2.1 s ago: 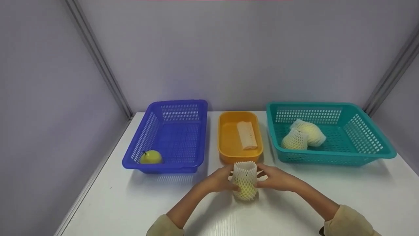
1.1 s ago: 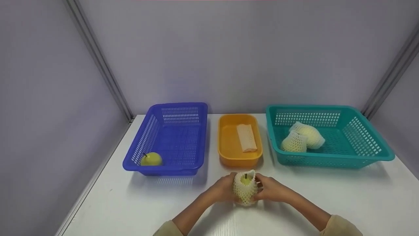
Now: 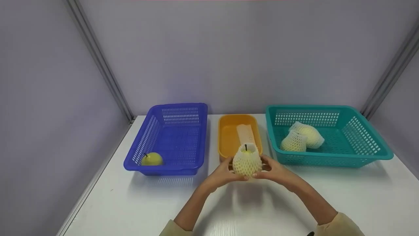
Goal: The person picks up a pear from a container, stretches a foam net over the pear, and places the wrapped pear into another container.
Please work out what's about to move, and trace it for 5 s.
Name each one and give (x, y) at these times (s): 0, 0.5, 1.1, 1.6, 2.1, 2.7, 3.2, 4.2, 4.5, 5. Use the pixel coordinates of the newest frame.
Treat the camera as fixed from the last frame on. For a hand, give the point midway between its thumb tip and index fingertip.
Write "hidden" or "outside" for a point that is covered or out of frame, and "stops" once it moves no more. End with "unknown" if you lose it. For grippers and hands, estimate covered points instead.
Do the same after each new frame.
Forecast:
left hand: (243, 168) (244, 158) (250, 167) (244, 164) (247, 166) (243, 159) (244, 162) (247, 169) (243, 163) (245, 159)
right hand: (253, 165) (255, 155) (255, 157) (256, 160) (257, 164) (261, 157) (261, 159) (263, 161) (262, 159) (259, 160)

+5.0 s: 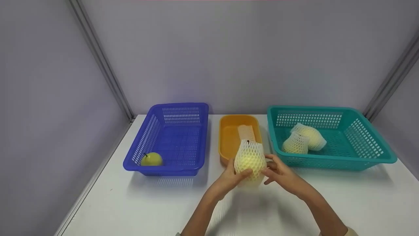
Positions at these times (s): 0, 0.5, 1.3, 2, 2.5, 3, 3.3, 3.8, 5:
yellow pear: (250, 164) (264, 164) (288, 151) (290, 153) (306, 145) (330, 135) (339, 133) (351, 136) (340, 147)
white foam net: (250, 163) (264, 164) (288, 151) (290, 152) (306, 144) (330, 134) (339, 132) (352, 135) (340, 145)
left hand: (246, 161) (257, 158) (282, 155) unknown
right hand: (260, 162) (265, 160) (291, 146) (293, 148) (307, 141) (331, 133) (342, 129) (354, 137) (345, 144)

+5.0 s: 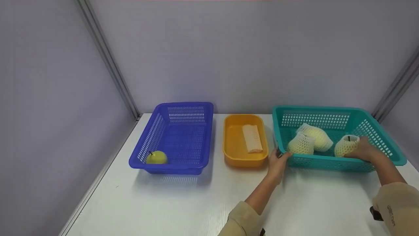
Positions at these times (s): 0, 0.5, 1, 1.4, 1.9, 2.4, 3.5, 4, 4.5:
white foam net: (347, 146) (350, 147) (353, 148) stops
left hand: (284, 149) (284, 149) (284, 150) (285, 149) (285, 150) (271, 155) (203, 157) stops

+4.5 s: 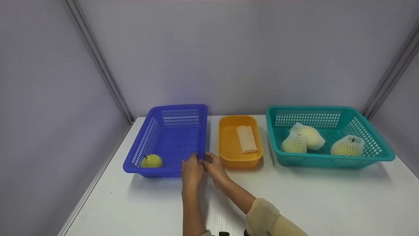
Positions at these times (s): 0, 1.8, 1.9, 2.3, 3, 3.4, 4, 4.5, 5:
yellow pear: (151, 162) hidden (150, 161) (161, 157) (165, 154) (166, 154) (167, 146) (185, 136) (211, 140)
right hand: (200, 157) (200, 157) (201, 157) (201, 158) (201, 158) (201, 157) (201, 156) (206, 146) (217, 139)

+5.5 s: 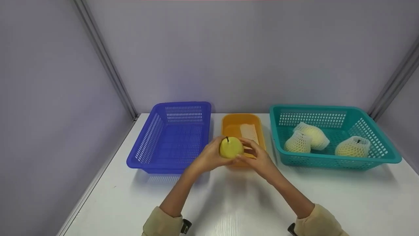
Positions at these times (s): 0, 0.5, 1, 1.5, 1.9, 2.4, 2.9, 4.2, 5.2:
yellow pear: (231, 149) (242, 167) (247, 180) (249, 185) stops
white foam net: (249, 134) (249, 134) (249, 134) (249, 134) (249, 134) (249, 134) (249, 134) (249, 135) (241, 129)
left hand: (231, 149) (239, 167) (245, 181) (246, 187) (245, 187) (225, 159) (222, 149) stops
right hand: (237, 147) (247, 163) (246, 180) (247, 184) (247, 184) (255, 173) (248, 152) (247, 145) (250, 136)

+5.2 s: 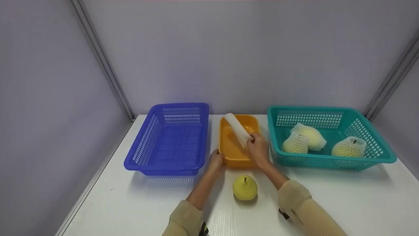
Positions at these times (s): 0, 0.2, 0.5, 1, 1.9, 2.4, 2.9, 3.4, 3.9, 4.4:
white foam net: (239, 130) (240, 128) (241, 131) (242, 137) (250, 135) (250, 145) (254, 149) (246, 153) (245, 176) (244, 179)
left hand: (223, 151) (222, 152) (220, 151) (223, 147) (238, 154) (234, 150) (237, 150) (237, 154) (234, 170) (231, 176)
right hand: (248, 137) (249, 137) (251, 141) (252, 148) (253, 152) (249, 156) (253, 152) (256, 156) (255, 174) (255, 180)

